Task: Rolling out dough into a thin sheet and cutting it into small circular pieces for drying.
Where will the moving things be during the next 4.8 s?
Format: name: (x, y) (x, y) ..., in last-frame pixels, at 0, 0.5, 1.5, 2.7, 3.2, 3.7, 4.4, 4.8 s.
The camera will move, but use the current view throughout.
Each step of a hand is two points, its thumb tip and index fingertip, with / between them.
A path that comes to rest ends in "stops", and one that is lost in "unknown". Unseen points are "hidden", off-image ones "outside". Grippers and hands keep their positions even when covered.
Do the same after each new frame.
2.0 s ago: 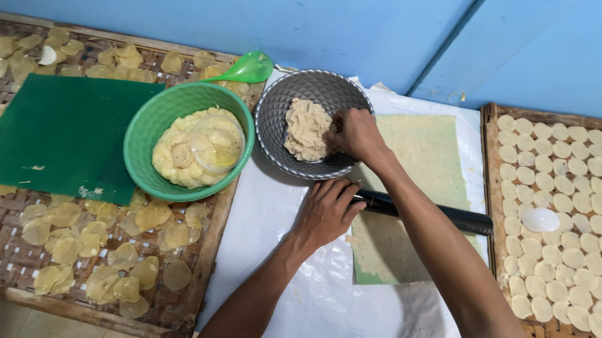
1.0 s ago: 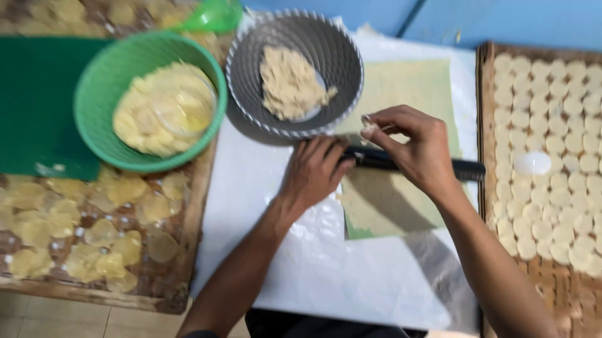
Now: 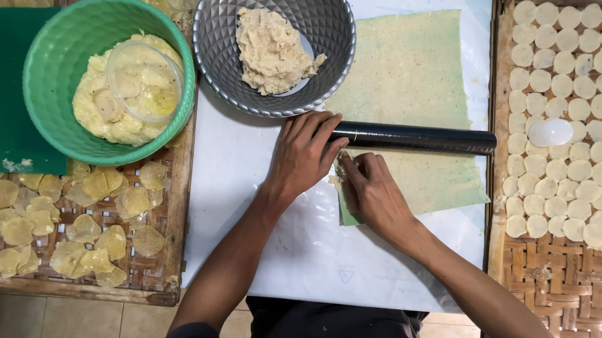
black rolling pin: (395, 136) (395, 136) (397, 141) (368, 128) (372, 140) (363, 118) (371, 145) (367, 154)
left hand: (346, 138)/(341, 117) (344, 138)/(340, 116) (326, 170)/(323, 138) (318, 159)/(304, 126) (317, 189)/(304, 160) (321, 150)/(291, 114) (315, 161)/(299, 131) (320, 135)/(310, 120)
right hand: (349, 180)/(343, 160) (347, 177)/(345, 170) (381, 172)/(376, 153) (350, 79)/(365, 44) (366, 142)/(371, 103) (344, 81)/(355, 46) (345, 140)/(358, 97) (367, 106)/(386, 71)

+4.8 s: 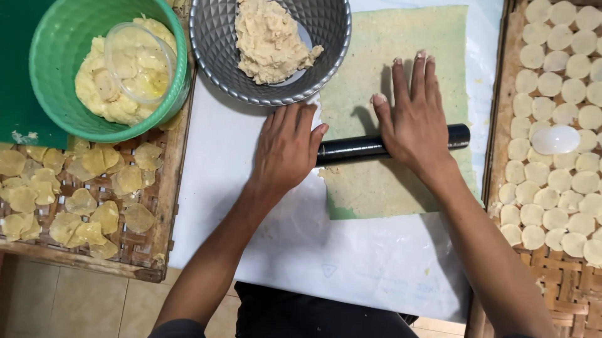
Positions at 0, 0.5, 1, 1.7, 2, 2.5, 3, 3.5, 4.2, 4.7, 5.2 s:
black rolling pin: (371, 146) (368, 154) (375, 191) (373, 165) (377, 182) (382, 215) (384, 236) (388, 174) (377, 163) (387, 213) (387, 201)
left hand: (325, 125)/(316, 109) (337, 166)/(313, 122) (318, 211)/(322, 185) (328, 147)/(309, 113) (337, 188)/(313, 147) (345, 276)/(326, 227) (340, 240)/(317, 211) (330, 197)/(314, 170) (339, 175)/(313, 135) (360, 298)/(326, 237) (342, 224)/(315, 174)
right hand: (376, 97)/(399, 60) (379, 148)/(398, 106) (392, 223)/(405, 180) (363, 124)/(384, 85) (367, 177)/(387, 132) (383, 251)/(394, 212) (411, 263)/(413, 218) (388, 167)/(395, 132) (342, 157)/(369, 106) (361, 268)/(380, 216) (370, 225)/(392, 174)

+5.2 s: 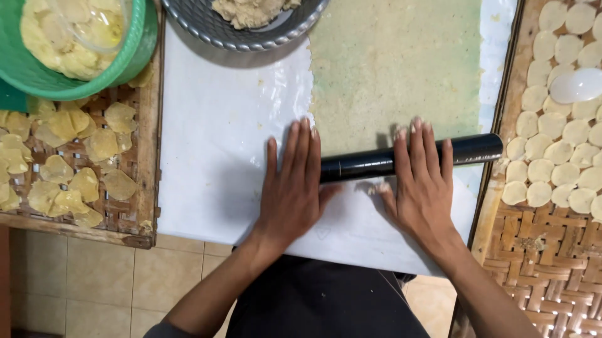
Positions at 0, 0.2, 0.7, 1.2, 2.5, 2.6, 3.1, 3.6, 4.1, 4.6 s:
black rolling pin: (393, 161) (399, 182) (390, 192) (229, 80) (231, 100) (228, 96) (238, 97) (247, 96) (246, 98) (219, 109)
dough sheet in green plastic: (395, 61) (395, 61) (395, 61) (424, 50) (447, 26) (455, 31) (442, 39) (445, 30) (441, 7) (461, 27)
left hand: (345, 185)/(317, 133) (351, 233)/(332, 185) (325, 234)/(307, 207) (266, 197)/(247, 179) (269, 185)/(248, 172) (267, 185)/(247, 171) (270, 184)/(247, 169) (275, 183)/(250, 168) (276, 184)/(253, 168) (262, 186)/(251, 176)
right hand: (374, 186)/(400, 132) (396, 240)/(410, 185) (462, 214)/(432, 205) (326, 188)/(339, 173) (362, 113)/(356, 113) (383, 125)/(371, 164) (331, 140)/(341, 110) (355, 100)/(362, 95) (343, 62)/(336, 51) outside

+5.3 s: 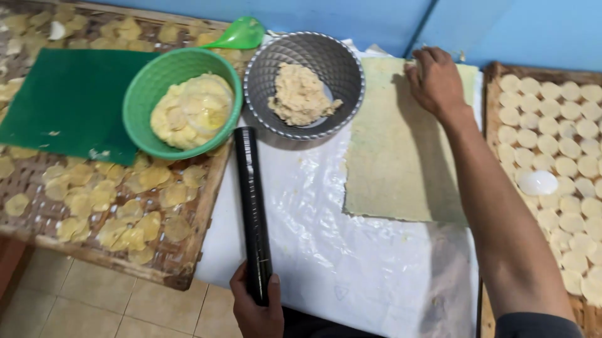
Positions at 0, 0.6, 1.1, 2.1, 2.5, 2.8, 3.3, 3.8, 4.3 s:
black rolling pin: (254, 216) (255, 187) (259, 174) stops
dough sheet in green plastic: (410, 139) (401, 192) (397, 220) stops
small white round cutter: (538, 183) (538, 183) (538, 183) (474, 165) (348, 139) (333, 134) (335, 130) (356, 131) (359, 138)
left hand: (274, 276)/(248, 261) (271, 220)/(243, 204) (342, 152)/(346, 128) (350, 144)/(362, 140) (347, 147)/(361, 148) (348, 146)/(362, 146) (345, 144)/(359, 140) (344, 147)/(361, 147) (348, 149)/(362, 151)
right hand: (409, 64)/(414, 52) (390, 110)/(397, 101) (496, 169)/(520, 151) (497, 166)/(496, 178) (369, 170)/(384, 145) (357, 165)/(375, 150) (356, 164)/(375, 156) (380, 166)/(394, 153) (379, 169)/(396, 154)

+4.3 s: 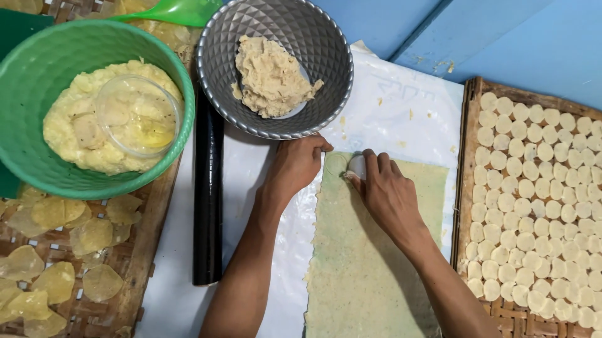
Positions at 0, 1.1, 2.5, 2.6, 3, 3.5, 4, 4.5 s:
small white round cutter: (359, 166) (388, 170) (407, 152) (421, 161) (413, 164) (416, 162) (451, 167) (438, 168)
right hand: (351, 175)/(367, 157) (378, 185)/(394, 164) (393, 170)/(402, 155) (408, 174)/(421, 157) (395, 177)/(409, 159) (393, 171)/(407, 168) (431, 173)/(442, 161) (415, 180)/(428, 163)

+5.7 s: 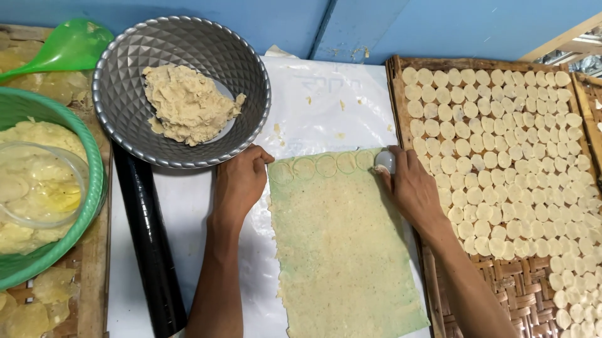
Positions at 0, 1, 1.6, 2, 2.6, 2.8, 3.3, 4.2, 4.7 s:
small white round cutter: (386, 161) (380, 178) (336, 188) (354, 197) (316, 205) (314, 207) (297, 201) (281, 194) (320, 193)
left hand: (255, 162)/(271, 165) (263, 165)/(279, 158) (299, 171)/(301, 164) (216, 137)/(214, 144) (279, 153)/(281, 152) (269, 149)/(273, 147) (278, 152)/(273, 161) (259, 168)/(268, 165) (260, 167)/(268, 171)
right hand: (380, 168)/(391, 149) (372, 177)/(383, 174) (337, 182)/(345, 192) (354, 188)/(359, 197) (306, 211)/(321, 191) (305, 212)/(317, 193) (290, 216)/(302, 186) (278, 207)/(293, 184) (312, 202)/(325, 177)

